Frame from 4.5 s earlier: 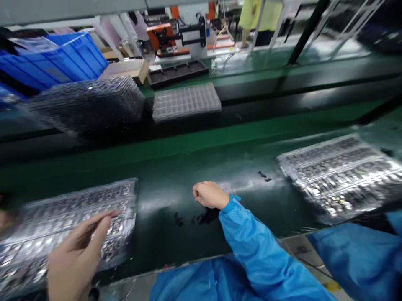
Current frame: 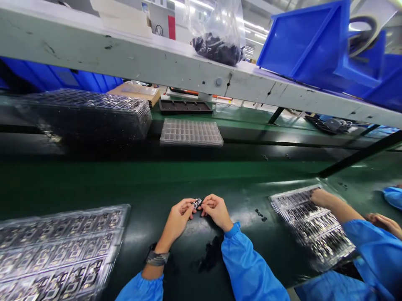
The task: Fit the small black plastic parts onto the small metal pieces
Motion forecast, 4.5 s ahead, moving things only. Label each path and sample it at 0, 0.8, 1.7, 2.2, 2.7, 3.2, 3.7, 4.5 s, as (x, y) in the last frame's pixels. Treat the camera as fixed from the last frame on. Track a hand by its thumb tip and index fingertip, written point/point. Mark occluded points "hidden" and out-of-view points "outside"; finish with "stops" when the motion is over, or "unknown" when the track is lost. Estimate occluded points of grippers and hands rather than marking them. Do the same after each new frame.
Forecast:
small metal piece: (197, 203) (197, 205) (199, 207) (200, 210) (177, 223) outside hidden hidden
small black plastic part: (200, 205) (200, 204) (201, 204) (202, 207) (179, 220) outside hidden hidden
left hand: (195, 205)/(196, 202) (195, 206)/(196, 204) (197, 209)/(200, 206) (199, 210)/(201, 208) (172, 231)/(173, 224) outside unknown
right hand: (199, 206)/(203, 203) (199, 204)/(203, 203) (202, 200)/(203, 201) (200, 206)/(202, 202) (206, 201)/(205, 201) (204, 204)/(204, 202) (204, 204)/(203, 203) (201, 255)/(198, 249)

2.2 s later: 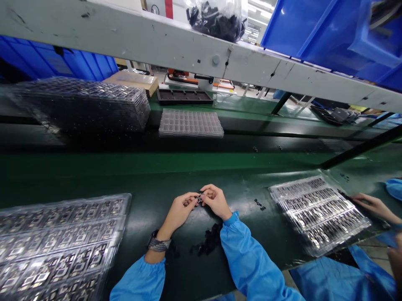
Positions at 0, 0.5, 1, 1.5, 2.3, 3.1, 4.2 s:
small metal piece: (199, 200) (176, 212) outside hidden hidden hidden hidden
small black plastic part: (201, 196) (177, 208) outside hidden hidden hidden hidden
left hand: (198, 200)/(200, 197) (171, 219)/(172, 212) outside unknown
right hand: (199, 196)/(201, 191) (205, 191)/(204, 191) (203, 194)/(203, 192) (203, 193)/(202, 192) (201, 241)/(198, 235) (168, 238)/(163, 230) (198, 248)/(194, 248)

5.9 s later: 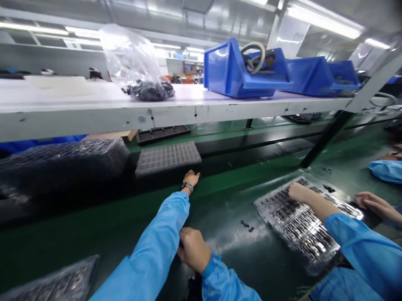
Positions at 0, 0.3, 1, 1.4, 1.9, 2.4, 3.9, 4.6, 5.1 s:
small metal piece: hidden hidden (157, 229) (157, 234) (162, 237) (170, 240) (174, 243) stops
left hand: (199, 175)/(196, 176) (201, 175)/(197, 173) (162, 226)/(163, 220) (165, 234)/(165, 226) (168, 241)/(170, 229) (173, 244)/(176, 232) (175, 247)/(182, 234) (176, 249)/(184, 237) (178, 251)/(184, 237)
right hand: (179, 248)/(173, 247) (175, 250)/(174, 247) (185, 249)/(178, 252) (177, 245)/(182, 242) (175, 243)/(183, 240) (176, 242)/(183, 237) (177, 240)/(183, 241) stops

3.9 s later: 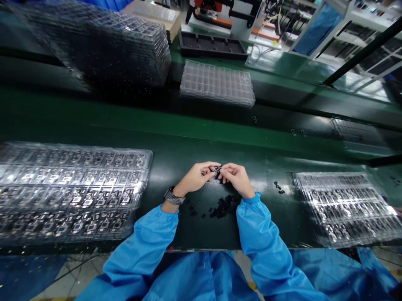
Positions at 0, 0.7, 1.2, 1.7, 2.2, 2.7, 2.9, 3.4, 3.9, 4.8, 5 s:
small metal piece: (217, 171) (216, 173) (218, 173) (196, 185) (43, 202) (54, 198) (58, 195) hidden hidden hidden hidden
small black plastic part: (219, 171) (218, 173) (219, 172) (199, 184) (49, 199) hidden hidden hidden hidden hidden hidden
left hand: (216, 173)/(221, 166) (215, 175)/(223, 169) (219, 178)/(223, 169) (198, 192)/(199, 179) (54, 204)/(53, 194) (67, 197)/(63, 195) (61, 198)/(59, 196) (165, 187)/(166, 177) (215, 153)/(214, 155) (222, 165)/(219, 170) (223, 166)/(219, 170)
right hand: (220, 170)/(221, 171) (218, 171)/(221, 173) (219, 170)/(221, 174) (223, 168)/(221, 169) (220, 169)/(220, 171) (219, 169)/(220, 172) (219, 169)/(220, 172) (201, 204)/(197, 201) (197, 203)/(194, 203) (222, 168)/(221, 166) (220, 168)/(221, 166)

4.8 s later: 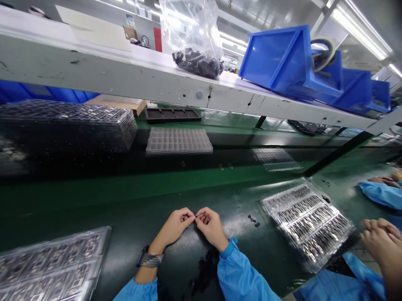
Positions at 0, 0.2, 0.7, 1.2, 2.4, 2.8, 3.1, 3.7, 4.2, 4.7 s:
left hand: (196, 217)/(194, 223) (197, 218)/(194, 223) (196, 216)/(195, 222) (196, 218)/(195, 222) (196, 218)/(196, 220) (193, 207)/(192, 209) (192, 207)/(192, 210) (193, 208)/(193, 210) (193, 208)/(192, 210) (197, 222)/(196, 226)
right hand: (197, 220)/(196, 218) (195, 220)/(196, 218) (195, 218)/(196, 218) (195, 218)/(196, 218) (197, 217)/(198, 214) (165, 265)/(168, 260) (166, 263)/(168, 266) (164, 266)/(169, 266) (181, 241)/(184, 243) (199, 221)/(198, 220)

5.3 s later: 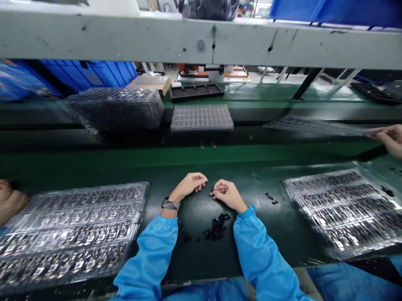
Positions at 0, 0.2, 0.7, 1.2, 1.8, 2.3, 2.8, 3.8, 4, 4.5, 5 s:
small metal piece: (214, 145) (214, 145) (212, 154) (211, 162) (198, 186) (202, 190) (203, 190) (198, 192) (148, 220) (48, 244) (49, 245)
small black plastic part: (211, 193) (211, 193) (210, 191) (211, 192) (208, 194) (210, 189) (210, 189) (206, 191) (162, 215) hidden hidden
left hand: (207, 178)/(207, 181) (206, 157)/(205, 159) (212, 144)/(209, 144) (209, 162)/(207, 161) (199, 189)/(201, 184) (208, 192)/(209, 188) (209, 194)/(209, 189) (201, 197)/(201, 193) (154, 223)/(155, 218) (57, 241)/(50, 244) (56, 241)/(59, 242)

